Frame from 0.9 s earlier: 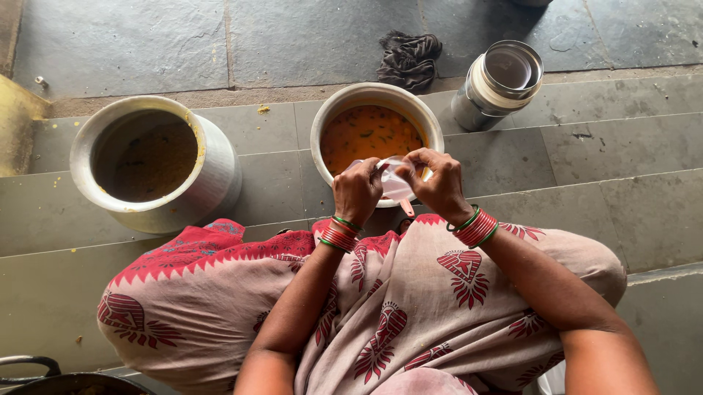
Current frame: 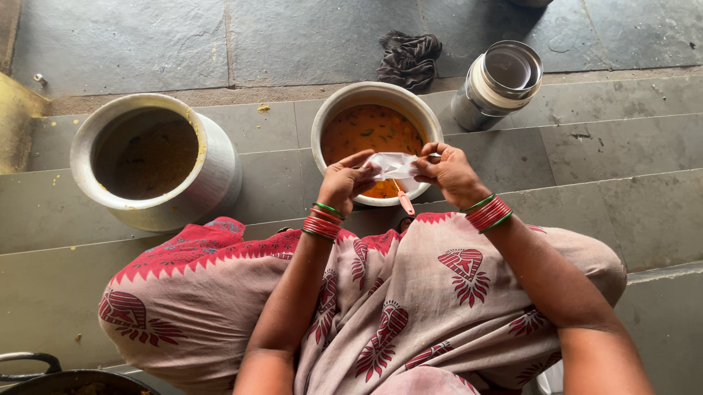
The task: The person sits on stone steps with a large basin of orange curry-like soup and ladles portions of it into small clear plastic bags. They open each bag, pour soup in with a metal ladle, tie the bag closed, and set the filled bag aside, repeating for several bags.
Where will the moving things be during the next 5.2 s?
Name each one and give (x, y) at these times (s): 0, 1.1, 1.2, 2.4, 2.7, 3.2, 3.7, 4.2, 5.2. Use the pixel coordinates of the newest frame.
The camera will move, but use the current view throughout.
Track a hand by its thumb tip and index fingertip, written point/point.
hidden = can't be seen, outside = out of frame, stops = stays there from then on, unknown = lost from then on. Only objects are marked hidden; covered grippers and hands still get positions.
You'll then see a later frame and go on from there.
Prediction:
small clear plastic bag: (393, 167) (389, 172) (381, 166) (334, 146) (327, 154) (313, 154) (308, 155) (314, 156) (310, 149)
metal ladle with pink handle: (400, 192) (400, 192) (400, 192) (378, 191) (374, 191) (382, 170) (366, 191) (386, 180) (375, 173)
left hand: (368, 163)/(371, 154) (364, 174)/(380, 161) (354, 168)/(369, 151) (312, 151)/(321, 139) (307, 158)/(313, 146) (293, 142)/(298, 149) (286, 140)/(294, 150) (291, 139)/(301, 153) (296, 139)/(298, 140)
right hand: (419, 159)/(422, 153) (411, 168)/(414, 152) (407, 163)/(409, 151) (386, 188)/(392, 197) (377, 191)/(380, 200) (393, 189)/(392, 185) (386, 208)/(383, 201) (406, 195)/(407, 196) (419, 201)/(411, 193)

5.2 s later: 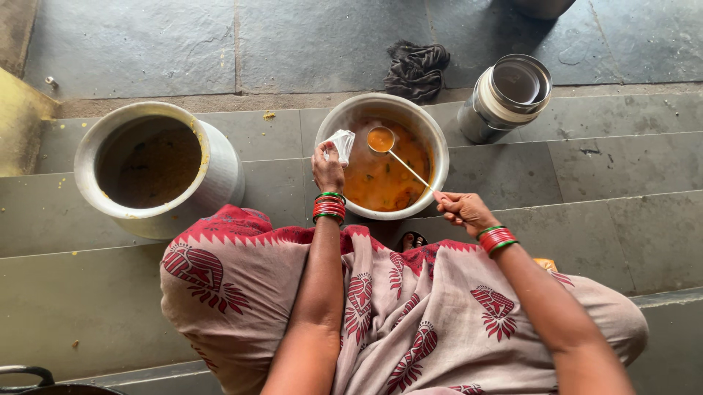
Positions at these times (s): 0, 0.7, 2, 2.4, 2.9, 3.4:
small clear plastic bag: (341, 146) (358, 161) (362, 161) stops
metal ladle with pink handle: (409, 168) (421, 175) (412, 181) (409, 183) (427, 178) (428, 182)
left hand: (330, 136)/(329, 137) (361, 166)/(345, 148) (369, 167)/(356, 142) stops
right hand: (441, 200)/(432, 193) (468, 217)/(458, 207) (452, 226)/(446, 209) (460, 238)/(444, 212) (455, 223)/(453, 209) (447, 212)/(447, 209)

